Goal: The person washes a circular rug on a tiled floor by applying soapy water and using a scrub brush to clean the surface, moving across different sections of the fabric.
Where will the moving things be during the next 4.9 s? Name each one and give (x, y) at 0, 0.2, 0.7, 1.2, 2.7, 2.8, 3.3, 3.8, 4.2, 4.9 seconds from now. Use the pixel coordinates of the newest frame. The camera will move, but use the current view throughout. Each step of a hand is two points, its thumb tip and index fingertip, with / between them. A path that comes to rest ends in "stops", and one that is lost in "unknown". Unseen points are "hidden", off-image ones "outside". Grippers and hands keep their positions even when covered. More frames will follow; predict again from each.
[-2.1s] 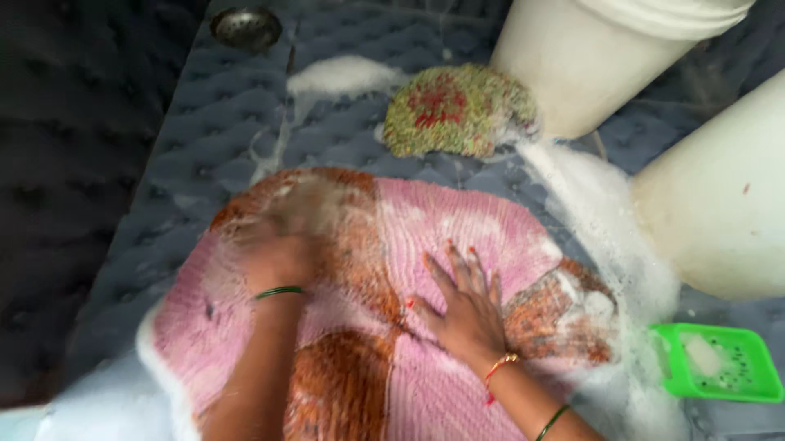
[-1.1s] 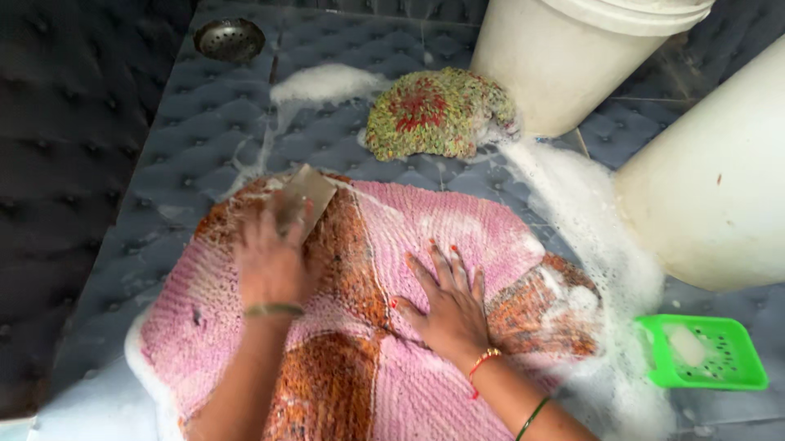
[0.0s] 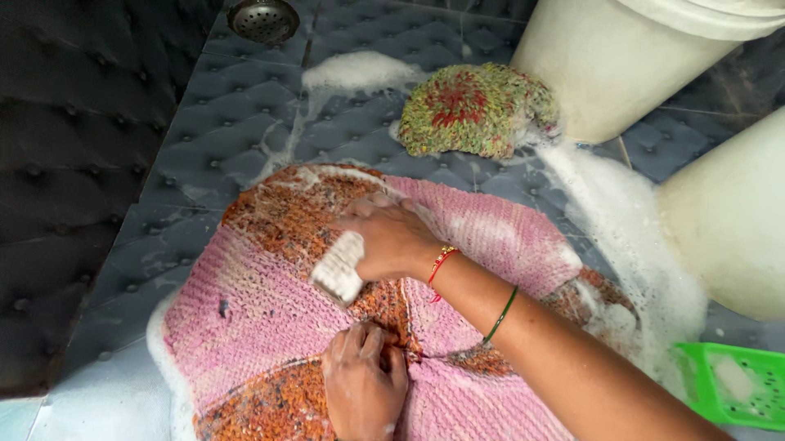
scrub brush: (345, 263) (355, 269) (396, 275) (399, 293) (458, 179) (426, 220) (428, 246) (446, 246) (459, 212) (439, 299)
round pink and orange rug: (395, 333) (395, 333) (395, 333) (395, 333) (395, 333) (395, 333) (395, 333) (406, 315) (398, 307) (398, 307)
left hand: (393, 347)/(388, 338) (392, 348)/(388, 338) (335, 375)/(320, 358) (347, 277)/(356, 255) (393, 274)/(388, 234) (391, 270)/(382, 237) (389, 273)/(375, 238) (393, 231)/(389, 204) (403, 288)/(401, 240) (405, 285)/(400, 242)
right hand: (369, 269)/(334, 227) (386, 276)/(359, 236) (411, 312)/(416, 261) (422, 333)/(427, 275) (435, 197)/(470, 150) (412, 226)/(437, 175) (416, 259)/(427, 204) (425, 268)/(450, 215) (439, 229)/(466, 187) (432, 313)/(456, 261)

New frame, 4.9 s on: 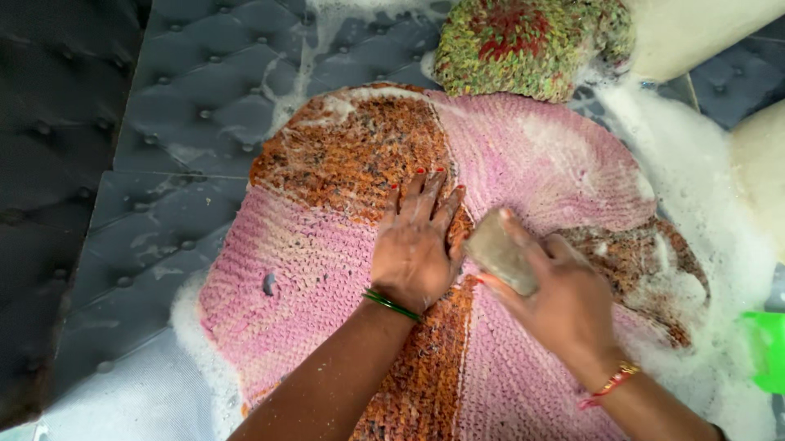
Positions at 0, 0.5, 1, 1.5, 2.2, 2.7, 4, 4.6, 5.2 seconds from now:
scrub brush: (504, 254) (536, 322) (590, 219) (592, 246) (598, 263) (625, 263) (574, 275) (520, 282) (506, 283)
round pink and orange rug: (454, 263) (454, 263) (454, 263) (460, 241) (463, 241) (454, 235) stops
left hand: (465, 239)/(455, 188) (470, 221)/(461, 165) (453, 266)/(460, 212) (461, 308)/(479, 280) (452, 291)/(462, 263) (442, 276)/(453, 251) (440, 279)/(447, 256) (428, 274)/(433, 252) (431, 276)/(439, 251)
right hand: (497, 270)/(522, 209) (521, 335)/(554, 268) (565, 240)/(595, 196) (572, 257)/(610, 233) (575, 286)/(605, 234) (597, 277)/(635, 233) (543, 283)/(578, 251) (525, 287)/(548, 240) (484, 312)/(514, 251)

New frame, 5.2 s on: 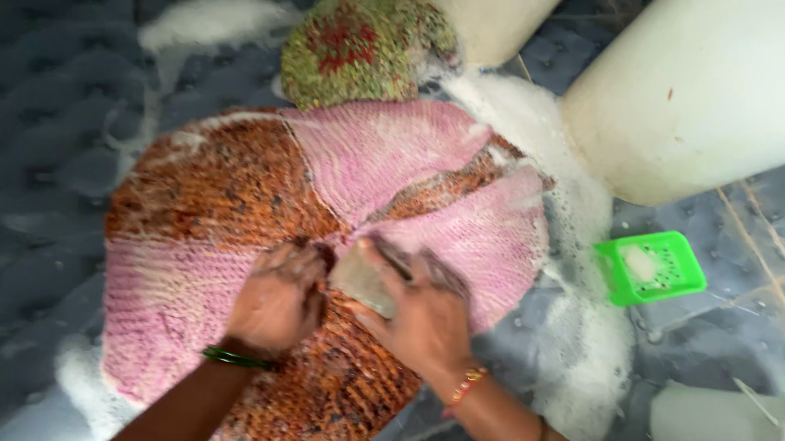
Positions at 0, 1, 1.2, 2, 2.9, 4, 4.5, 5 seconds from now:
scrub brush: (372, 281) (565, 225) (620, 225) (498, 349) (530, 361) (478, 213) (461, 206) (433, 208)
round pink and orange rug: (329, 249) (384, 309) (384, 309) (365, 274) (383, 298) (342, 270) (341, 271) (341, 279)
left hand: (313, 292)/(320, 265) (349, 234)/(381, 200) (395, 168)/(385, 154) (446, 368)/(435, 317) (479, 400)/(464, 360) (466, 360)/(460, 347) (461, 363)/(460, 333) (464, 365)/(461, 339)
right hand: (361, 313)/(368, 249) (573, 284)/(562, 177) (638, 293)/(606, 163) (512, 384)/(500, 314) (557, 397)/(526, 349) (469, 247)/(460, 195) (457, 236)/(445, 190) (430, 244)/(415, 198)

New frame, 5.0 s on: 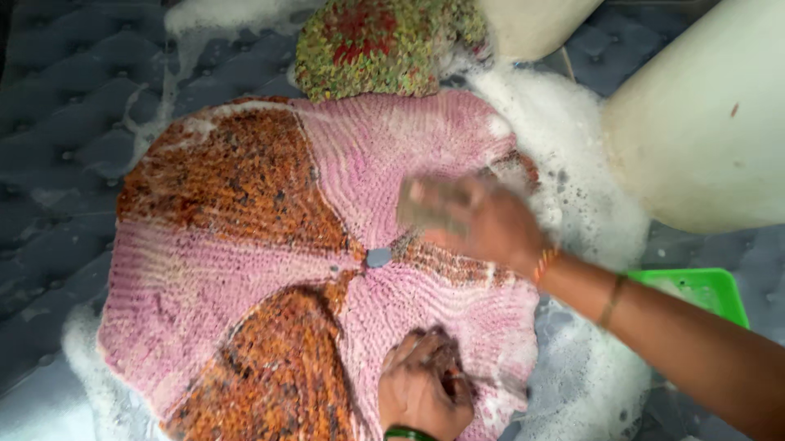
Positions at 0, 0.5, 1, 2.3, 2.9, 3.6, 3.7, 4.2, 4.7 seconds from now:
scrub brush: (435, 207) (428, 214) (462, 153) (478, 185) (462, 168) (477, 228) (481, 241) (504, 409) (533, 314)
round pink and orange rug: (334, 269) (331, 264) (339, 264) (373, 254) (371, 194) (355, 196) (350, 196) (415, 280) (442, 272)
left hand: (450, 377)/(451, 349) (449, 376)/(450, 352) (349, 348)/(306, 307) (338, 306)/(323, 235) (298, 194)/(299, 138) (328, 114)/(309, 101) (348, 137)/(331, 79) (448, 286)/(494, 257) (475, 281)/(493, 194)
right hand: (431, 245)/(415, 194) (418, 248)/(402, 198) (457, 183)/(460, 115) (474, 224)/(483, 145) (457, 220)/(467, 140) (459, 250)/(527, 217) (462, 275)/(514, 253) (460, 422)/(546, 419) (506, 317)/(589, 302)

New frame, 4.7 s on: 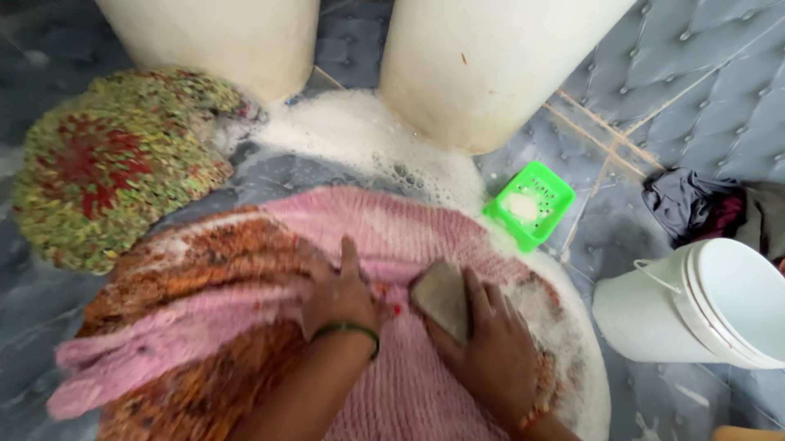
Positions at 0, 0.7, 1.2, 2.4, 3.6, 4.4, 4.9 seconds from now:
scrub brush: (444, 303) (452, 259) (294, 291) (305, 233) (295, 313) (242, 344) (260, 325)
round pink and orange rug: (356, 325) (379, 271) (368, 290) (352, 266) (380, 318) (357, 310) (366, 322)
left hand: (386, 311)/(345, 231) (441, 440)/(430, 376) outside/(429, 400) (375, 360)/(370, 360) (387, 416)/(384, 399) (404, 422)/(388, 425) (406, 422)/(384, 424)
right hand: (429, 322)/(470, 262) (434, 289)/(470, 239) (289, 338)/(276, 266) (300, 262)/(304, 203) (290, 361)/(265, 292) (257, 396)/(217, 327) (265, 376)/(243, 301)

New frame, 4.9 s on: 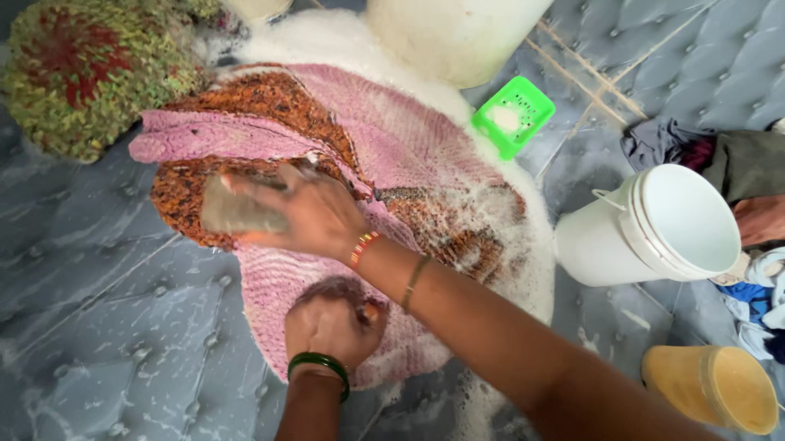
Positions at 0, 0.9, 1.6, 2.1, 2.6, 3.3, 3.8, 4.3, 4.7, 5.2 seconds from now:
scrub brush: (244, 206) (400, 226) (413, 175) (363, 243) (283, 285) (203, 193) (261, 159) (351, 188) (359, 198) (380, 184)
round pink and orange rug: (343, 220) (370, 213) (354, 209) (365, 248) (357, 259) (348, 253) (341, 245) (354, 254) (348, 262) (337, 270)
left hand: (374, 306)/(354, 309) (380, 308)/(366, 309) (381, 278)/(366, 230) (384, 333)/(365, 314) (371, 336)/(355, 342) (361, 332)/(342, 333) (351, 327)/(335, 332) (311, 292)/(286, 244) (237, 343)/(235, 333) (370, 316)/(342, 273)
right hand: (247, 250)/(229, 183) (385, 260)/(387, 197) (395, 203)/(428, 146) (354, 279)/(363, 211) (283, 306)/(255, 250) (206, 236)/(163, 176) (256, 199)/(236, 136) (340, 214)/(370, 148) (361, 234)/(379, 162) (370, 183)/(393, 155)

